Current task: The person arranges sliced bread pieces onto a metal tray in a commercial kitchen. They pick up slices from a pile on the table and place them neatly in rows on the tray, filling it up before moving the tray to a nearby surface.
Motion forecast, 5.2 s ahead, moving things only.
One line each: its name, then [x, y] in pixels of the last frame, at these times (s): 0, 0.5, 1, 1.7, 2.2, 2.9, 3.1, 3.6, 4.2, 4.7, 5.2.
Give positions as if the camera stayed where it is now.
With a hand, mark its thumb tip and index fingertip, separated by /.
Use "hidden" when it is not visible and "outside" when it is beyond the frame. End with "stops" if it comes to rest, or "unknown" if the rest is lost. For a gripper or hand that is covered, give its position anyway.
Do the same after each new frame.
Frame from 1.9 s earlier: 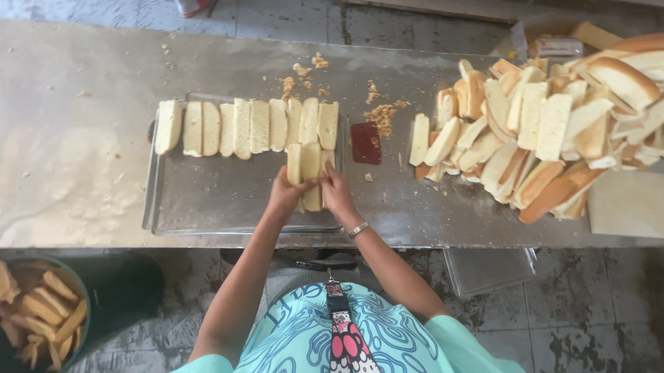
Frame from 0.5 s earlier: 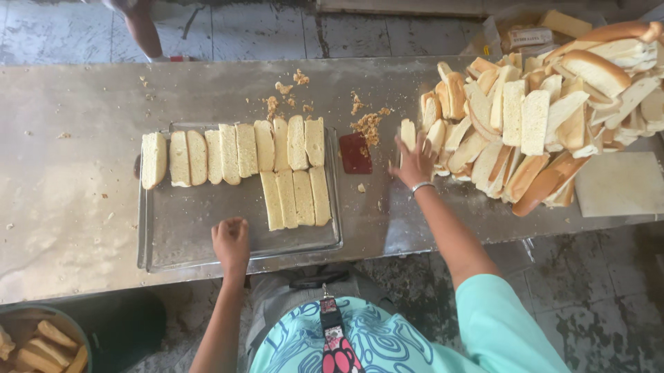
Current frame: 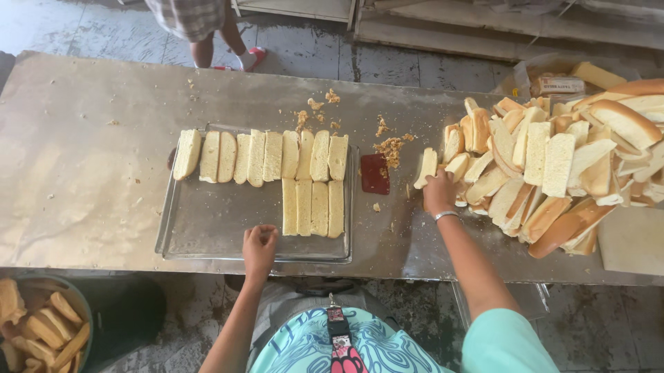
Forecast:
narrow bread slice: [426, 167] [426, 167] [426, 167] [426, 167] [421, 173] [410, 188] stops
pair of bread slices: [443, 176] [339, 190] [256, 203] [264, 207] [268, 202] stops
rectangular bread slice: hidden hidden hidden hidden hidden hidden hidden [446, 161] [336, 202] [242, 194] [233, 189]
thick bread slice: hidden hidden hidden hidden hidden hidden hidden hidden [389, 151] [382, 151] [339, 148]
crust-edged bread slice: hidden hidden hidden hidden hidden hidden hidden hidden [398, 149] [387, 143] [353, 147]
left hand: [274, 231]/[271, 230] [318, 191]/[333, 194] [254, 211]/[235, 195] [245, 205]/[239, 202] [242, 220]/[237, 219] [254, 218]/[244, 214] [248, 224]/[239, 221] [279, 203]/[274, 202] [337, 212]/[320, 187] [236, 198]/[227, 188] [235, 194]/[235, 188]
right hand: [426, 184]/[426, 179] [335, 219]/[334, 202] [270, 217]/[270, 197] [274, 210]/[273, 191] [409, 180]/[427, 164] [502, 147]/[553, 120] [498, 143]/[534, 126] [453, 156]/[466, 143] [356, 184]/[350, 175] [375, 164]/[392, 134] [339, 159]/[355, 143]

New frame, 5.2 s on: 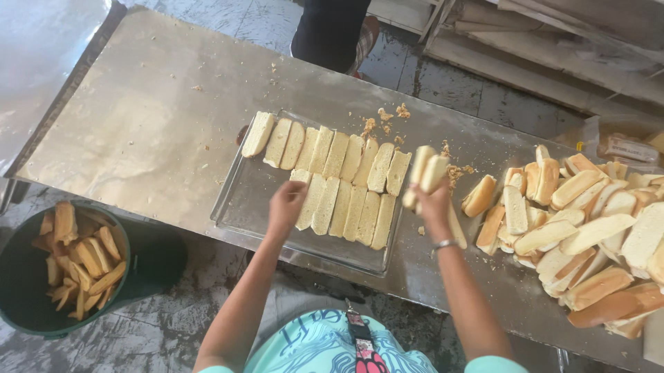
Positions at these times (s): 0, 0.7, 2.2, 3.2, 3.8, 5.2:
narrow bread slice: [455, 226] [455, 226] [462, 209] [460, 220] stops
thick bread slice: [418, 174] [254, 184] [272, 183] [270, 164] [256, 168] [266, 179]
crust-edged bread slice: [434, 176] [303, 207] [287, 187] stops
oval bread slice: hidden hidden hidden [412, 180] [299, 195] [310, 239]
oval bread slice: hidden hidden hidden [424, 184] [372, 232] [364, 253]
left hand: [305, 192]/[305, 187] [257, 186]/[252, 177] [252, 175]/[245, 176] [277, 169]/[280, 167] [295, 193]/[294, 188] [261, 193]/[254, 189]
right hand: [413, 183]/[432, 171] [287, 204]/[305, 196] [458, 202]/[479, 197] [409, 192]/[406, 199] [363, 235]/[375, 233] [392, 255]/[404, 259]

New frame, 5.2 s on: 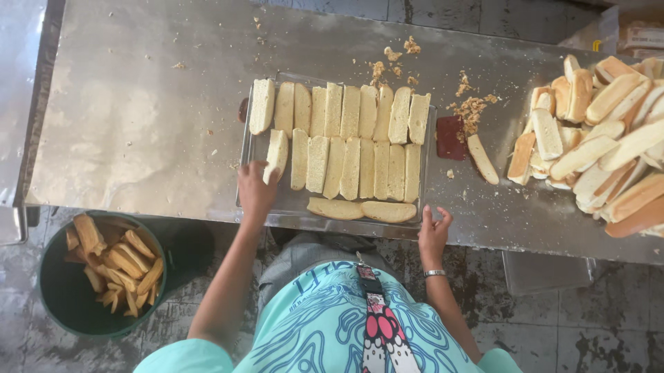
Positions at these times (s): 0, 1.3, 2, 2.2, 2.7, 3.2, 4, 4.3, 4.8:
crust-edged bread slice: [299, 159] [299, 159] [299, 159] [299, 159] [299, 159] [299, 159] [293, 147] stops
long pale bread slice: hidden outside [528, 109] [429, 169] [254, 170] [259, 156] [234, 145] stops
golden-crusted bread slice: hidden hidden [557, 196] [557, 196] [489, 235] [423, 168] [214, 180] [216, 175] [218, 171]
left hand: [276, 172]/[267, 169] [288, 185]/[279, 186] [433, 172]/[432, 141] [415, 179]/[416, 155] [248, 165]/[240, 161] [250, 160]/[251, 155] [229, 158]/[224, 162] [232, 155]/[225, 158] [230, 148]/[227, 152]
right hand: [423, 208]/[435, 209] outside [546, 130]/[551, 121] [447, 179]/[446, 162] [466, 223]/[484, 206] [430, 153]/[433, 147] [264, 171]/[265, 142] stops

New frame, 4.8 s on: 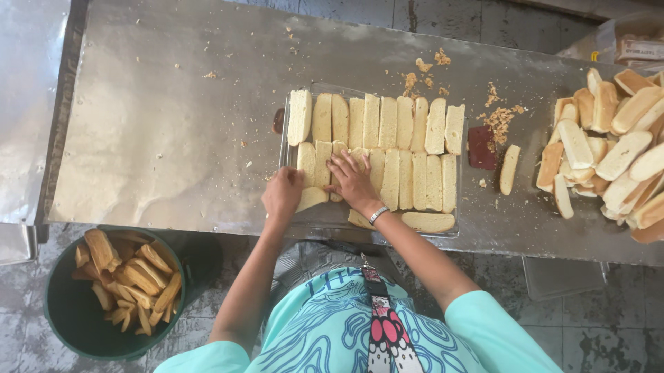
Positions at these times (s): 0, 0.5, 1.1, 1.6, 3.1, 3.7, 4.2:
oval bread slice: [361, 219] [361, 219] [361, 219] [361, 219] [368, 212] [373, 210] [383, 221]
golden-crusted bread slice: [308, 198] [286, 144] [278, 168] [298, 191] [310, 208] [310, 207] [325, 213]
left hand: [299, 169]/[292, 172] [297, 119]/[282, 117] [280, 149]/[279, 151] [309, 178]/[304, 157] [337, 219]/[337, 213] [358, 221]/[365, 209] [336, 197]/[338, 188]
right hand: [323, 190]/[328, 163] [311, 194]/[309, 166] [308, 196]/[308, 166] [331, 195]/[337, 165] [372, 226]/[375, 221] [406, 221]/[411, 212] [446, 219]/[450, 215]

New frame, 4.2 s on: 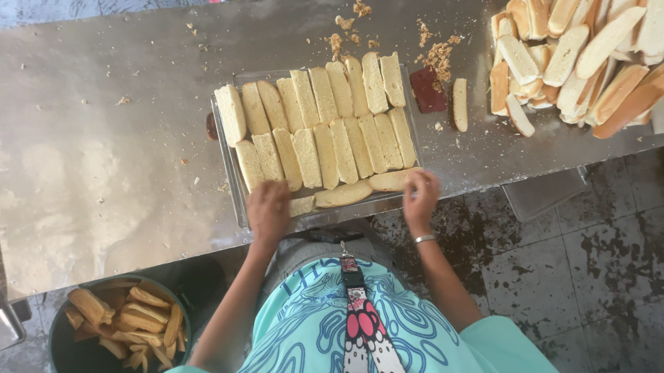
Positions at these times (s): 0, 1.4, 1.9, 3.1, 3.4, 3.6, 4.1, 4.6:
metal baking tray: [316, 143] [334, 158] [347, 163] [37, 299] [10, 304] [17, 291] [3, 313] outside
left hand: [286, 195]/[285, 186] [245, 183]/[244, 190] [255, 191]/[252, 192] outside outside [54, 368]/[53, 360] [69, 372]/[67, 356] outside
right hand: [405, 181]/[409, 176] [433, 167]/[424, 168] [455, 173]/[436, 180] [81, 195]/[115, 201] [110, 216]/[129, 208] [159, 243]/[165, 239] [252, 293]/[258, 294] [233, 328]/[242, 325]

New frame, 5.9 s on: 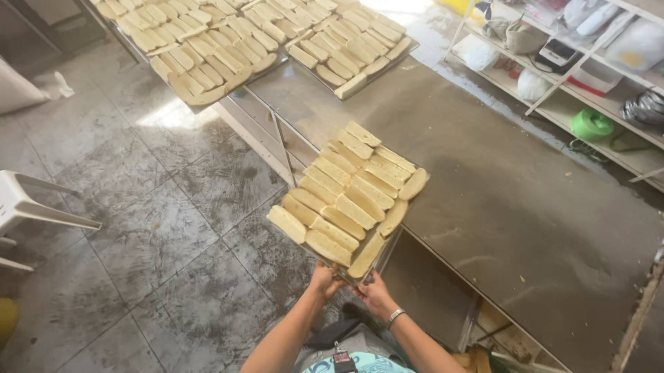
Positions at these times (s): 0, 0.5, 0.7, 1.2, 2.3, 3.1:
metal baking tray: [351, 202] [286, 155] [262, 136] [240, 120] [243, 116] [254, 130]
left hand: [338, 262]/[333, 252] [271, 208]/[271, 201] [244, 187]/[247, 182] [215, 168]/[218, 163] [218, 157]/[221, 155] [231, 174]/[232, 170]
right hand: [359, 282]/[364, 267] [292, 226]/[299, 214] [262, 205]/[270, 195] [234, 184]/[239, 177] [235, 170]/[240, 164] [250, 183]/[253, 179]

